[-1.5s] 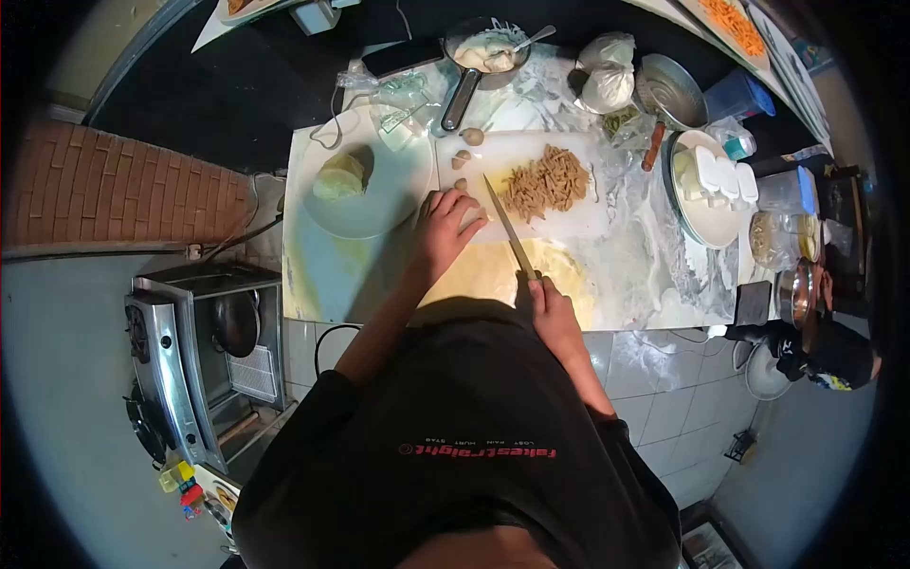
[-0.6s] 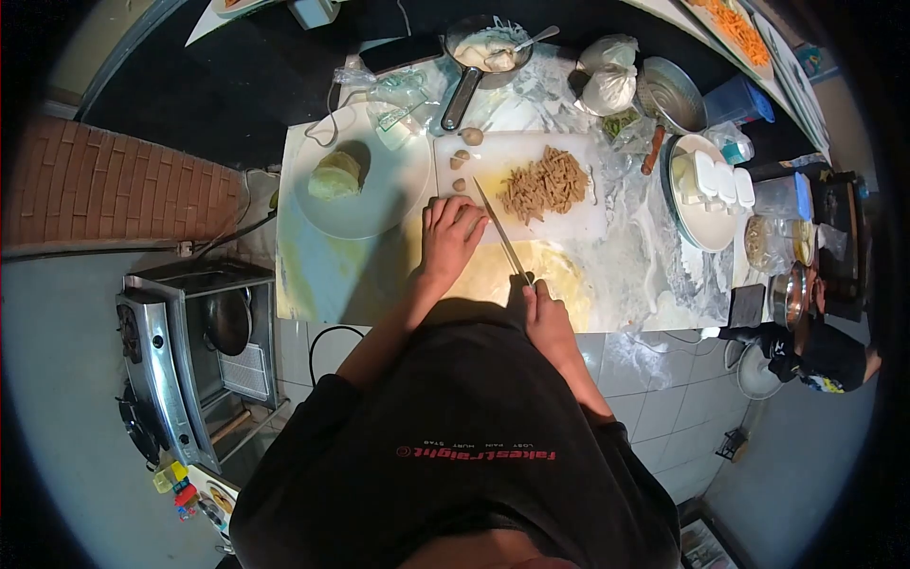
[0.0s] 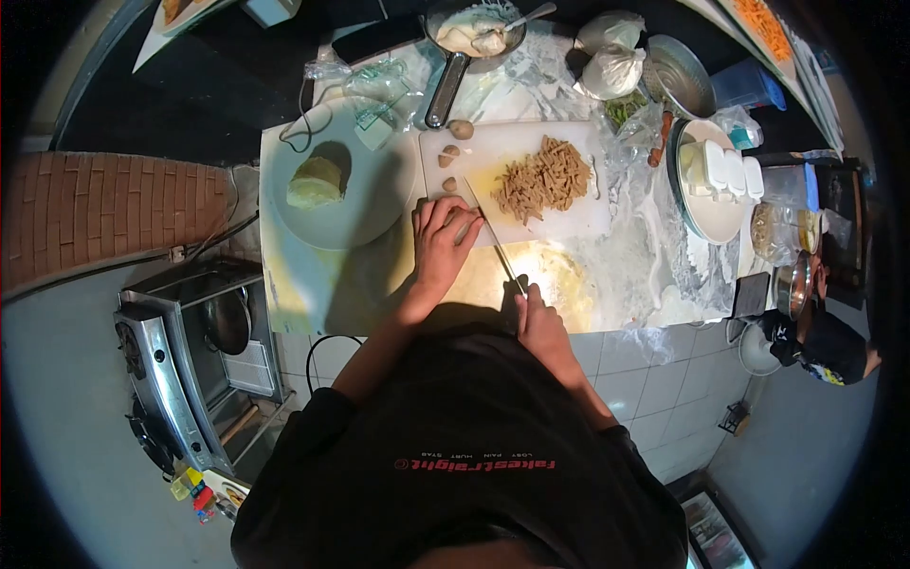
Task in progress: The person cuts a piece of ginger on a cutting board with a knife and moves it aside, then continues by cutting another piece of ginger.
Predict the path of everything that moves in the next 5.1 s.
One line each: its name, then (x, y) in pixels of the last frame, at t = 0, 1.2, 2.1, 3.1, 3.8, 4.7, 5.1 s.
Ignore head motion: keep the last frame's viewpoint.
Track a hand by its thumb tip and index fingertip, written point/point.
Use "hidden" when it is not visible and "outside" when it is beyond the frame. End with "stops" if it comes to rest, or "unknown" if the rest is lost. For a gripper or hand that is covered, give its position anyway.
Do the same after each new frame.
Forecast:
kitchen knife: (499, 248) (516, 237) (505, 246) (503, 246) (506, 246) (500, 246) (511, 243)
left hand: (479, 225)/(475, 219) (475, 224)/(472, 215) (486, 246)/(484, 221) stops
right hand: (518, 300)/(529, 295) (543, 290)/(549, 294) (525, 293)/(532, 294) (522, 292)/(531, 289) (528, 293)/(537, 295) (521, 287)/(535, 287) (532, 291)/(540, 294)

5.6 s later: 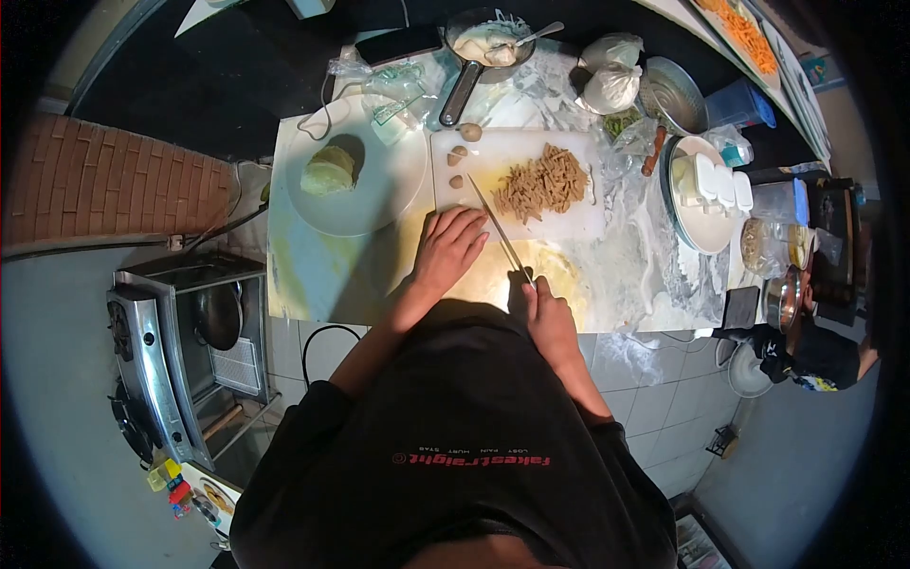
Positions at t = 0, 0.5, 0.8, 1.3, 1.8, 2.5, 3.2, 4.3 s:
kitchen knife: (506, 243) (502, 243) (506, 240) (529, 240) (533, 245) (501, 245) (507, 229) (495, 238)
sliced ginger piece: hidden hidden (487, 221) (508, 203) (509, 201) hidden hidden hidden
small ginger piece: (456, 181) (456, 181) (456, 181) hidden hidden (469, 213) stops
left hand: (484, 237)/(484, 219) (484, 237)/(483, 220) (485, 235)/(484, 218) (477, 202)/(482, 191) (456, 190)/(457, 177) (454, 220)/(447, 215) (453, 398)/(476, 359) (470, 219)/(466, 211)
right hand: (527, 287)/(536, 292) (520, 286)/(533, 288) (527, 274)/(528, 281) (543, 288)/(545, 295) (549, 295)/(551, 302) (521, 291)/(520, 289) (535, 274)/(534, 282) (515, 285)/(520, 291)

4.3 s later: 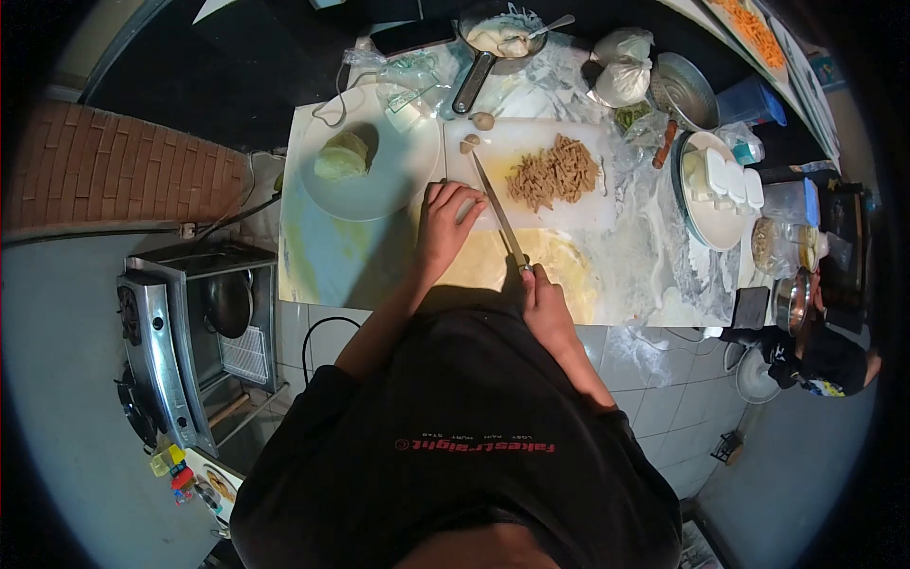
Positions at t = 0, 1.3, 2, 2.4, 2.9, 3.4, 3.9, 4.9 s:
right hand: (525, 272)/(530, 279) (520, 263)/(532, 259) (518, 266)/(524, 266) (517, 265)/(524, 264) (515, 264)/(519, 263) (511, 263)/(514, 261) (519, 261)/(532, 260) (512, 259)/(515, 261)

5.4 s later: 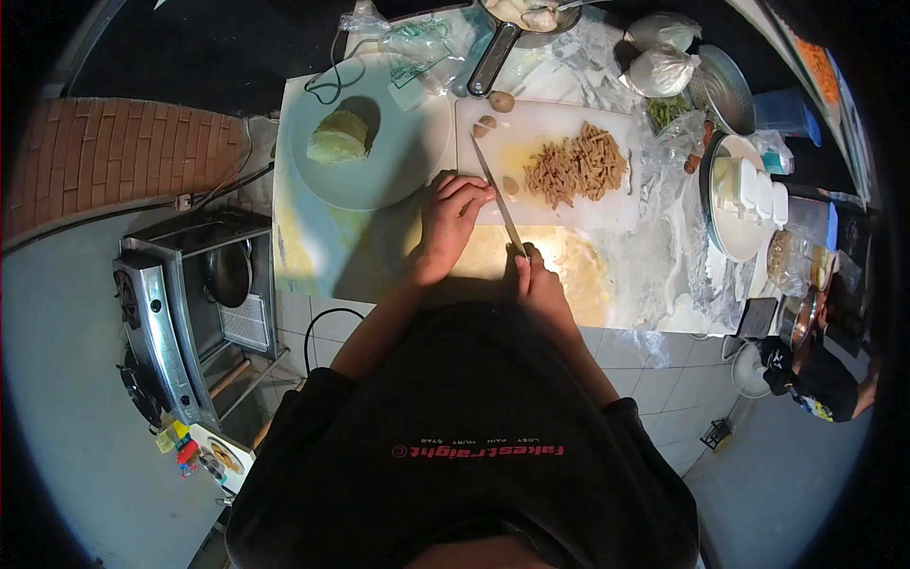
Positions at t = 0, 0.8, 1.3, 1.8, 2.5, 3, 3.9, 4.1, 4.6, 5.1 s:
kitchen knife: (506, 215) (524, 216) (520, 215) (516, 217) (511, 217) (512, 222) (521, 225) (539, 211) (517, 221) (530, 221)
small ginger piece: (505, 188) (507, 195) (507, 193) (509, 189) (508, 189) (509, 190) (505, 203) (513, 193) (489, 201) (491, 198)
left hand: (488, 199)/(488, 196) (499, 201)/(496, 197) (498, 201)/(496, 198) (496, 202)/(491, 195) (495, 200)/(492, 195) (492, 200)/(487, 194) (493, 205)/(505, 191) (486, 195)/(488, 182) (474, 179)/(474, 175) (487, 177)/(488, 169)
right hand: (518, 259)/(526, 255) (538, 266)/(543, 264) (534, 264)/(536, 260) (532, 265)/(533, 263) (524, 263)/(531, 255) (530, 265)/(544, 259) (544, 264)/(538, 293) (556, 263)/(547, 273) (541, 269)/(546, 265) (549, 270)/(547, 276)

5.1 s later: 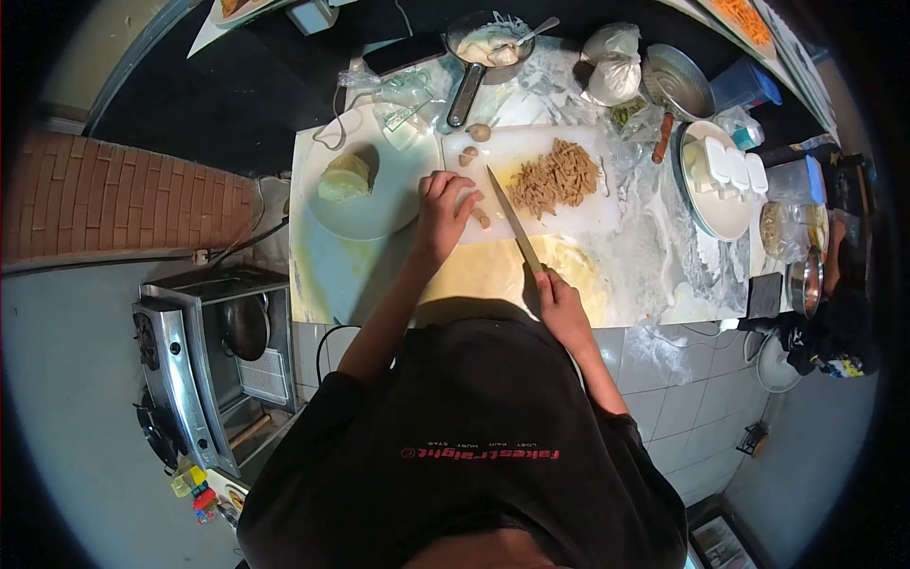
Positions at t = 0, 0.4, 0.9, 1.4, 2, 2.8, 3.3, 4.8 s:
small ginger piece: (479, 215) (489, 214) (488, 204) stops
left hand: (473, 197)/(473, 189) (485, 201)/(483, 197) (488, 213)/(485, 199) (489, 206)/(489, 199) stops

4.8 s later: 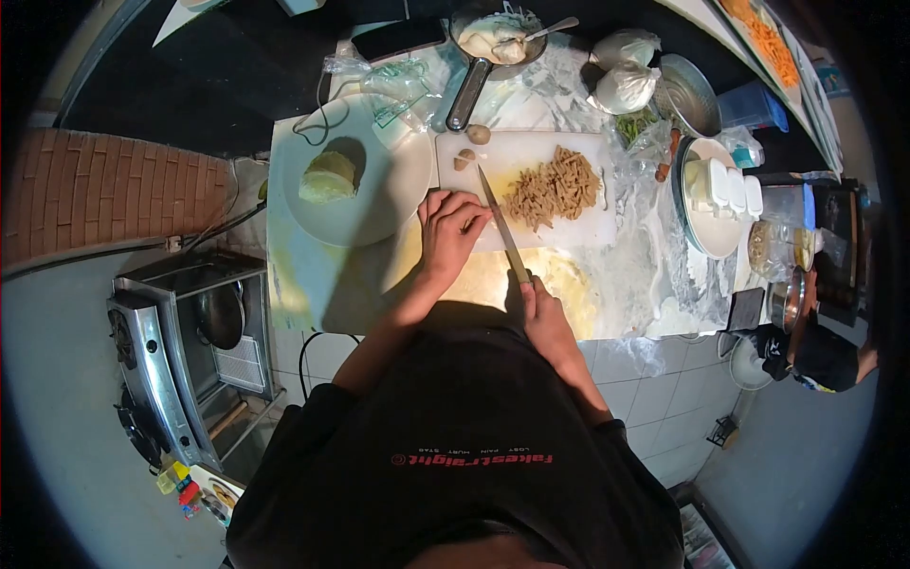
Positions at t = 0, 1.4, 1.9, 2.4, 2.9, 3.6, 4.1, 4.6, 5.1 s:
kitchen knife: (506, 236) (561, 245) (512, 244) (516, 238) (529, 243) (514, 237) (514, 236) (508, 237) (506, 239)
small ginger piece: (492, 215) (524, 215) (479, 216) stops
left hand: (487, 216)/(484, 214) (477, 217)/(476, 206) (480, 226)/(470, 211) (478, 223)/(470, 212) (515, 230)/(507, 200) (480, 220)/(473, 209) (482, 222)/(478, 214) stops
right hand: (524, 285)/(527, 282) (591, 291)/(580, 289) (540, 289)/(540, 285) (541, 285)/(543, 282) (552, 285)/(566, 284) (536, 284)/(543, 287) (534, 289)/(540, 295) (529, 286)/(535, 292) (528, 285)/(534, 292)

